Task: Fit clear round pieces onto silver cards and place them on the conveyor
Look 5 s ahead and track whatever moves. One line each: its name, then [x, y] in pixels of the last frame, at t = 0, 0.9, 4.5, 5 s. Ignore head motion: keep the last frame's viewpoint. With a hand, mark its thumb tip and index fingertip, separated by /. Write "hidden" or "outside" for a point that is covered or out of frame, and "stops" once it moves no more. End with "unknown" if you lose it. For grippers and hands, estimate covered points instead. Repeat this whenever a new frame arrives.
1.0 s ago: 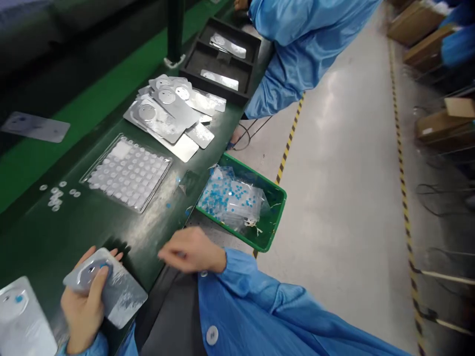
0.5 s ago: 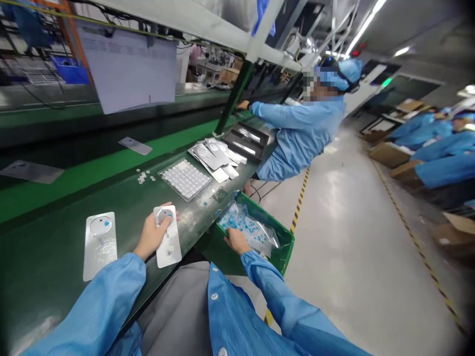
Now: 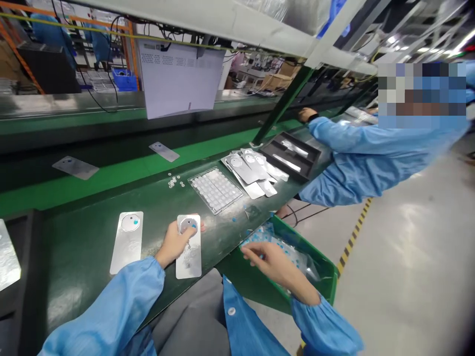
silver card with round camera ring: [189, 246] [193, 245] [178, 208] [179, 237]
left hand: [199, 228]/[199, 221] [187, 222]/[196, 226] unknown
right hand: [239, 249]/[240, 256] [197, 225]/[189, 225] [186, 211]/[185, 223] [193, 217]/[183, 216]

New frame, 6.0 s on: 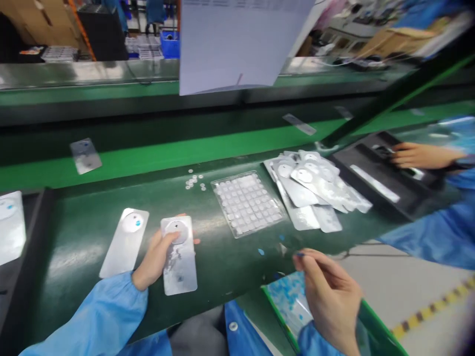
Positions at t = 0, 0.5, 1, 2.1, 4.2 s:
silver card with round camera ring: [179, 255] [394, 286] [236, 262] [135, 245] [152, 260]
left hand: [179, 232]/[182, 223] [310, 228]/[290, 211] [216, 229]/[205, 211] [152, 222]/[149, 208] [174, 241]/[158, 210]
right hand: [294, 255]/[294, 254] [307, 281]/[306, 284] [321, 293]/[315, 286] [197, 284]/[191, 270] [172, 237]/[184, 249]

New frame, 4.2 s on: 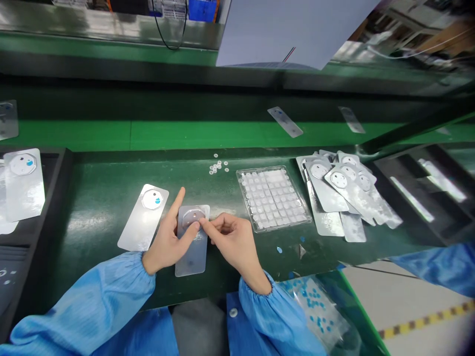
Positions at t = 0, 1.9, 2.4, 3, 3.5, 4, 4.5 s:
silver card with round camera ring: [192, 240] [101, 116] [83, 123] stops
silver card with round camera ring: hidden [82, 88] [196, 225] [205, 249] stops
left hand: [200, 223]/[183, 188] [118, 114]/[112, 123] [207, 201]/[201, 180] [214, 222]/[218, 215] [205, 219]/[215, 219] [216, 224]/[220, 216] [206, 222]/[216, 217]
right hand: [200, 218]/[208, 232] [208, 197]/[193, 205] [213, 227]/[200, 234] [223, 228]/[209, 221] [218, 228]/[209, 226] [225, 230]/[215, 222] [221, 228]/[210, 223]

